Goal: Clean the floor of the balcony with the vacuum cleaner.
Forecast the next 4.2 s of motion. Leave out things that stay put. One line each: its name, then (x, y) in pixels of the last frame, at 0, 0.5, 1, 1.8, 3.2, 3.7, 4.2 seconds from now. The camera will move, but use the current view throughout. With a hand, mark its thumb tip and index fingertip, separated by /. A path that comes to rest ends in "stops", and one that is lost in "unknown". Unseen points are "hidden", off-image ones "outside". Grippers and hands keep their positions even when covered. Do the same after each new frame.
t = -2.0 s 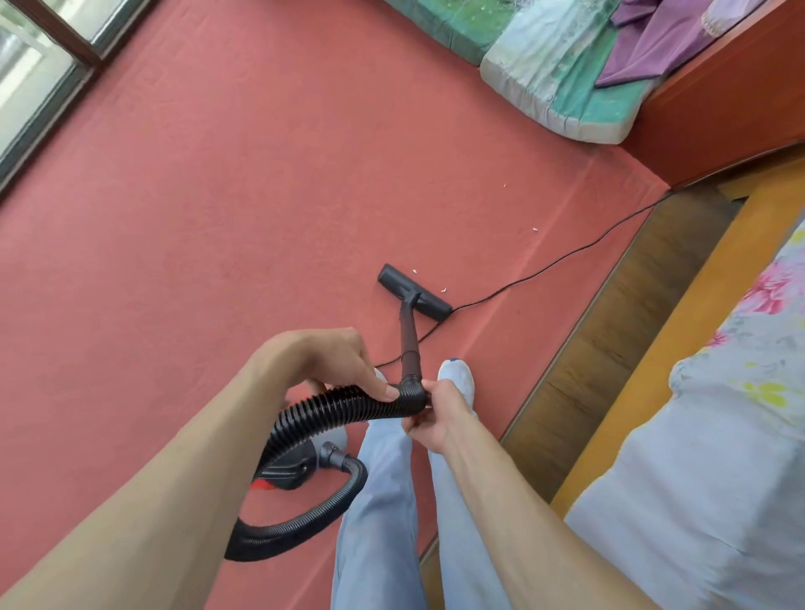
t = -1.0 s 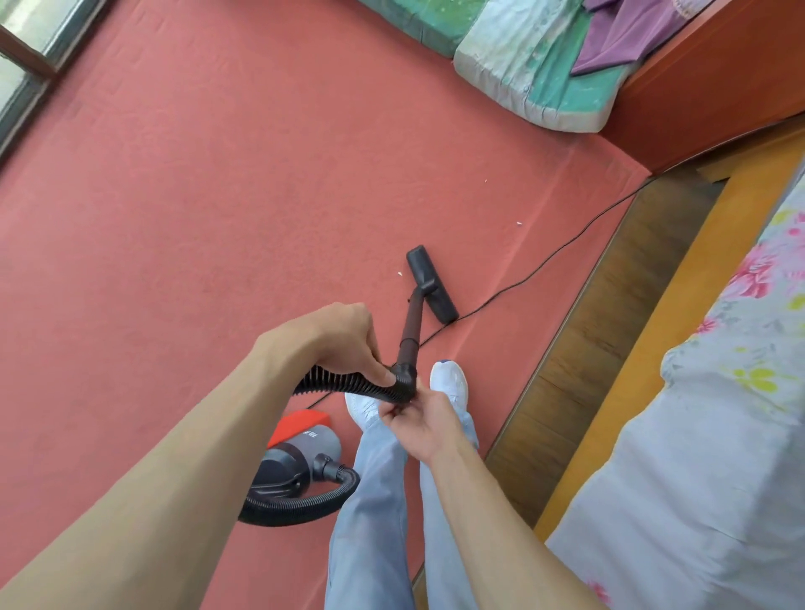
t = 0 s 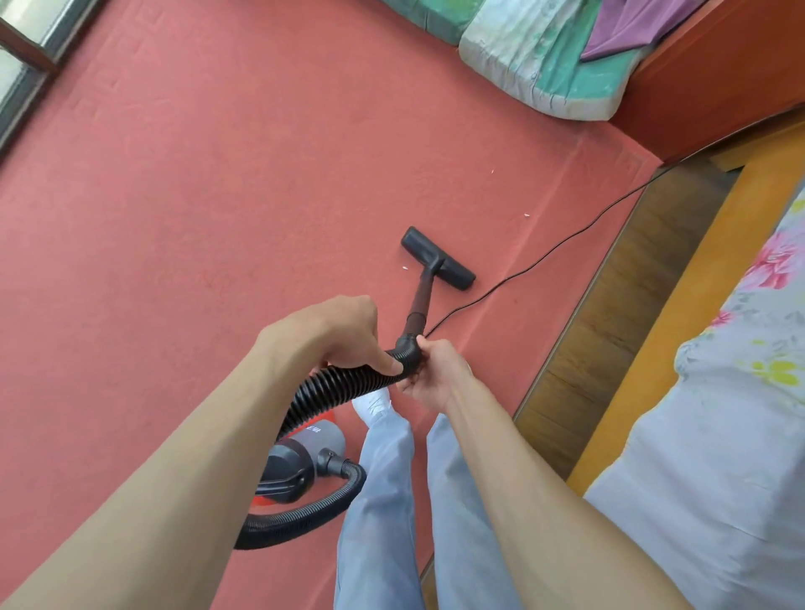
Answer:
black vacuum hose with wand and floor nozzle: (409, 345) (395, 365) (393, 369) (418, 313) (387, 171) (467, 128) (481, 95)
left hand: (399, 372)/(362, 372) (387, 396)/(352, 402) (394, 399)/(354, 404) (412, 340)/(376, 354) (391, 191)/(381, 230) (451, 141)/(449, 156) (452, 117)/(451, 125)
right hand: (413, 342)/(401, 348) (402, 365)/(388, 373) (401, 373)/(386, 380) (422, 303)/(412, 316) (387, 170)/(385, 183) (465, 146)/(454, 152) (482, 115)/(472, 119)

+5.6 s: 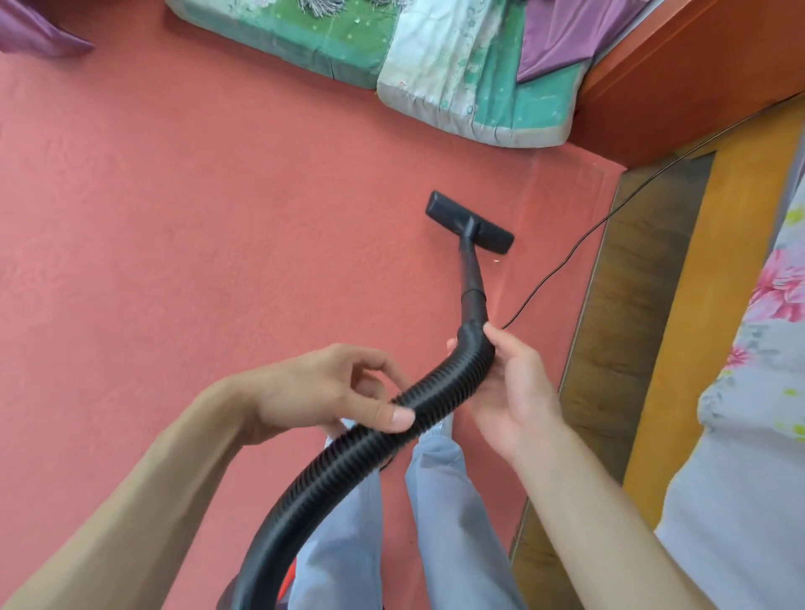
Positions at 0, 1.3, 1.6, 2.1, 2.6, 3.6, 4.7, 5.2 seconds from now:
black vacuum hose with wand and floor nozzle: (474, 333) (561, 291) (563, 281) (566, 246) (523, 342) (263, 419) hidden hidden
left hand: (411, 423)/(412, 405) (524, 352)/(529, 339) (519, 346)/(524, 331) (538, 282)/(540, 284) (504, 401)/(485, 408) outside unknown
right hand: (475, 330)/(455, 336) (559, 284)/(545, 285) (553, 281)/(538, 283) (564, 242)/(562, 244) (511, 342)/(497, 342) (239, 327)/(267, 372) unknown

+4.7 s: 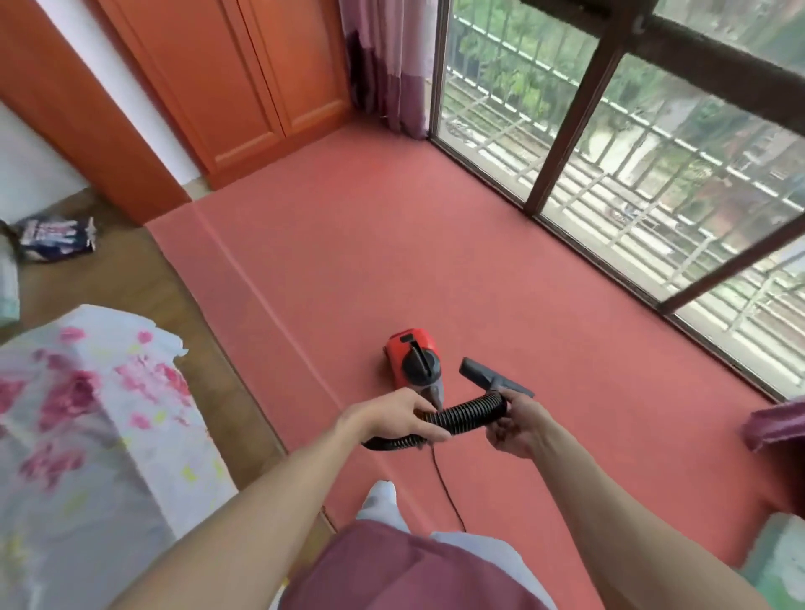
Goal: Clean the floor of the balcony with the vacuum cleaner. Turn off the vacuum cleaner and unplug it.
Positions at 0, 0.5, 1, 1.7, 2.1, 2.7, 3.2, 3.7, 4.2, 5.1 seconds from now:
black vacuum hose with wand and floor nozzle: (491, 405) (453, 366) (520, 349) (546, 351) (549, 331) (535, 324) (534, 372) (530, 413) (520, 415) (523, 402)
left hand: (448, 436)/(438, 440) (397, 396)/(392, 397) (513, 356)/(493, 372) (554, 342)/(540, 340) (556, 329)/(547, 334) (541, 332)/(541, 342) (550, 400)/(543, 403) (546, 469)/(533, 454) (535, 483)/(521, 455) (552, 375)/(555, 384)
right hand: (494, 390)/(500, 409) (443, 352)/(449, 362) (523, 337)/(526, 343) (546, 347)/(543, 349) (548, 326)/(548, 332) (533, 317)/(534, 322) (535, 372)/(534, 376) (531, 417)/(534, 418) (521, 421)/(523, 422) (567, 313)/(567, 321)

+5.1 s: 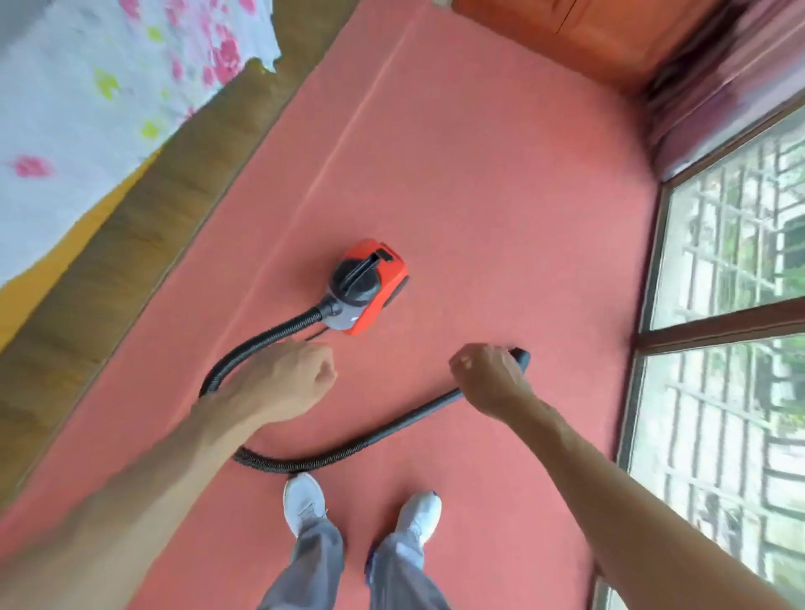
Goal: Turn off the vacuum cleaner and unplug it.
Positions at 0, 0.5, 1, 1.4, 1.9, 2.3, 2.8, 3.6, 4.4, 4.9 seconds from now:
left hand: (330, 362)/(325, 375) (621, 447)/(572, 447) outside outside outside outside outside (385, 206)/(382, 224) (349, 261)/(357, 271) (348, 264)/(360, 274)
right hand: (462, 362)/(454, 373) outside outside outside outside outside outside (381, 133)/(384, 136) (383, 250)/(376, 260) (385, 260)/(385, 256)

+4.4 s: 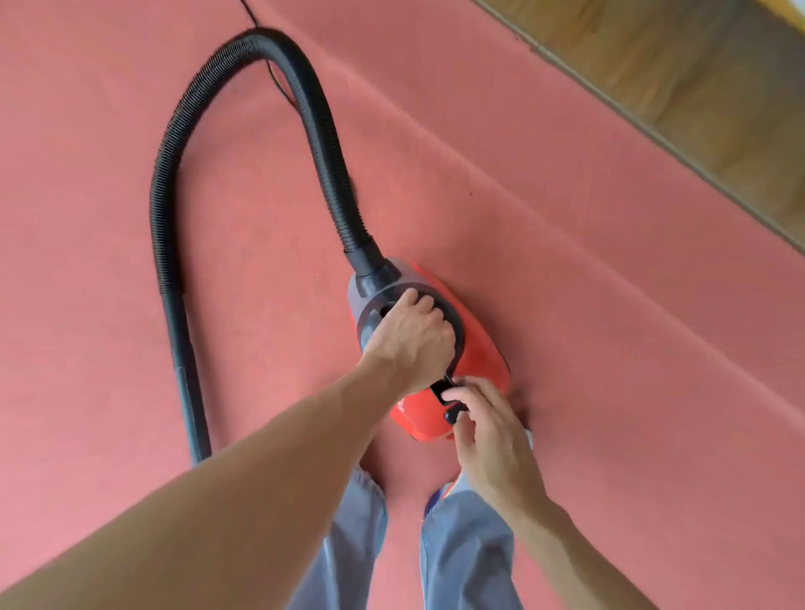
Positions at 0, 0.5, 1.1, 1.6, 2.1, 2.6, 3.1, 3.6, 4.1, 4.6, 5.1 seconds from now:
left hand: (454, 335)/(432, 346) (450, 331)/(422, 351) (443, 342)/(419, 363) (434, 365)/(425, 360) unknown
right hand: (464, 419)/(442, 396) (454, 409)/(461, 412) (457, 415)/(465, 416) (514, 427)/(501, 435) unknown

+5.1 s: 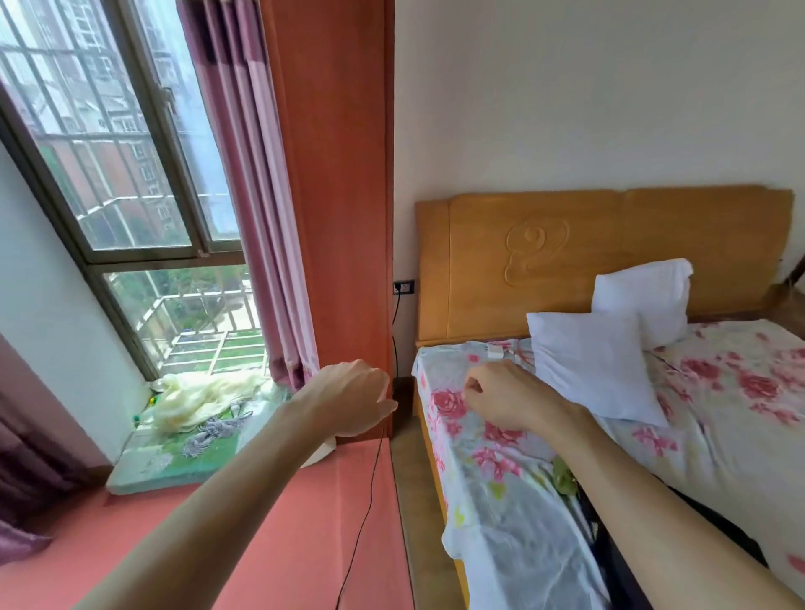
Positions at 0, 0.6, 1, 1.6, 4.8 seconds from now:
black power cord with plug: (379, 453) (379, 453) (379, 453) (379, 453) (407, 324)
left hand: (397, 395)/(373, 398) (405, 291)/(395, 296) (413, 262)/(406, 269) (412, 268)/(407, 272) (405, 329)/(409, 332)
right hand: (476, 388)/(489, 399) (452, 285)/(458, 297) (446, 260)/(448, 271) (428, 255)/(430, 263) (400, 307)/(397, 307)

